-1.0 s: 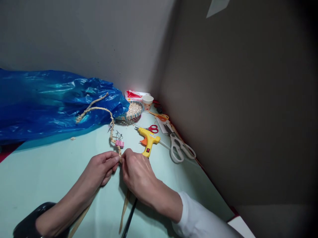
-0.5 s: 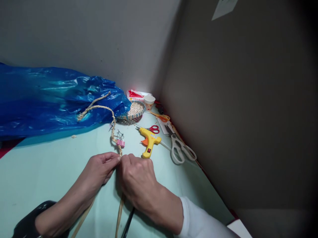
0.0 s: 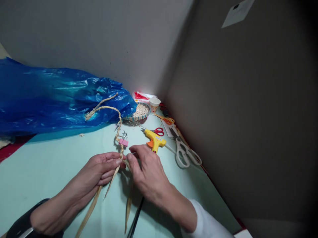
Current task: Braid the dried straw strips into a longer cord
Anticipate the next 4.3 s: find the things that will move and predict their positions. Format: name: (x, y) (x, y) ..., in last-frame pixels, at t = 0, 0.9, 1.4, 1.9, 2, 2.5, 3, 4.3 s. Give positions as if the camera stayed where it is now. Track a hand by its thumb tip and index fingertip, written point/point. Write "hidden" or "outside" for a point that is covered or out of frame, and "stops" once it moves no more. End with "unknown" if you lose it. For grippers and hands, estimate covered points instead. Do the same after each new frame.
left hand: (128, 163)/(123, 160) (128, 166)/(119, 182) (132, 189)/(129, 191) (131, 160)/(123, 167) (135, 161)/(124, 167) (130, 164)/(121, 172) (126, 167)/(121, 166) (117, 166)/(112, 181)
right hand: (124, 159)/(123, 161) (126, 165)/(124, 175) (124, 164)/(121, 176) (126, 164)/(117, 173) (128, 164)/(117, 173) (131, 177)/(127, 177) (113, 182)/(116, 179) (121, 169)/(127, 178)

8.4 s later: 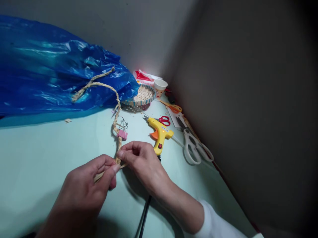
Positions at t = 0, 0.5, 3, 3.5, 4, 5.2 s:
loose dried straw strip: hidden hidden hidden hidden (172, 198) (123, 167)
right hand: (117, 154)/(118, 157) (118, 148)/(119, 158) (198, 122)/(190, 122) (179, 114)/(180, 114) (133, 166)/(135, 166) (123, 170)/(122, 172)

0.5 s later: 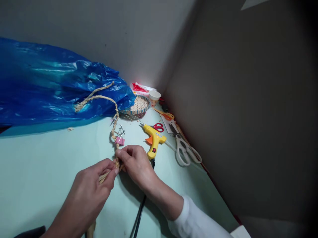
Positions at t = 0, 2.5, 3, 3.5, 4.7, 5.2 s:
loose dried straw strip: hidden hidden hidden (162, 190) (121, 169) (120, 168)
right hand: (117, 153)/(117, 162) (187, 128)/(181, 128) (171, 121)/(173, 121) (131, 164)/(133, 166) (121, 172)/(121, 174) (123, 169)/(122, 169)

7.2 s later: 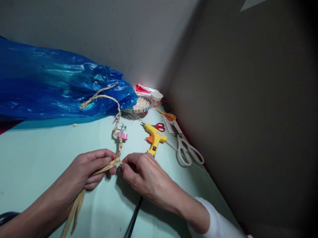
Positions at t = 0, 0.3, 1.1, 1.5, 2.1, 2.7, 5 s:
loose dried straw strip: hidden hidden (137, 149) (105, 218) (150, 207) outside hidden
right hand: (124, 168)/(130, 179) (123, 167)/(127, 178) (140, 149)/(136, 156) (112, 224)/(120, 218) (129, 159)/(134, 170) (127, 156)/(124, 167) (96, 201)/(107, 174)

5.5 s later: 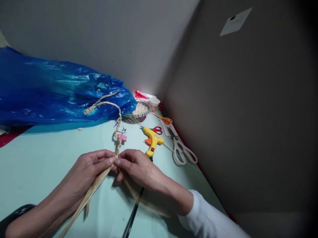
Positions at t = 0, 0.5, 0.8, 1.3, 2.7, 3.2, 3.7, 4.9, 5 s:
left hand: (123, 159)/(118, 162) (120, 163)/(117, 169) (116, 164)/(114, 165) (118, 177)/(125, 178) (128, 161)/(118, 172) (129, 160)/(117, 175) (126, 161)/(121, 164) (128, 162)/(120, 162) (129, 162)/(120, 162)
right hand: (114, 161)/(116, 170) (119, 164)/(115, 177) (120, 165)/(118, 177) (122, 165)/(129, 177) (125, 165)/(120, 177) (125, 166)/(123, 173) (124, 164)/(122, 172) (123, 167)/(121, 171) (122, 169)/(120, 171)

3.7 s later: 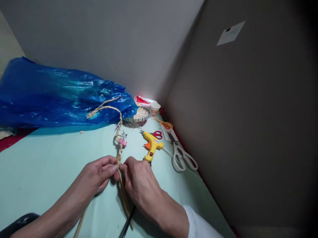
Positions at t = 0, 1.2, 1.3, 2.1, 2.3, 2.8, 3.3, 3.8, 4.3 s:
left hand: (124, 165)/(119, 168) (126, 166)/(118, 166) (126, 166)/(118, 166) (123, 164)/(116, 164) (123, 167)/(116, 166) (116, 168)/(110, 179) (107, 192)/(123, 186) (118, 181)/(119, 191) (124, 171)/(121, 174)
right hand: (122, 168)/(120, 176) (120, 171)/(119, 175) (120, 173)/(118, 176) (114, 167)/(117, 176) (113, 167)/(115, 178) (118, 170)/(121, 178) (118, 169)/(110, 178) (118, 170)/(109, 176) (120, 169)/(110, 174)

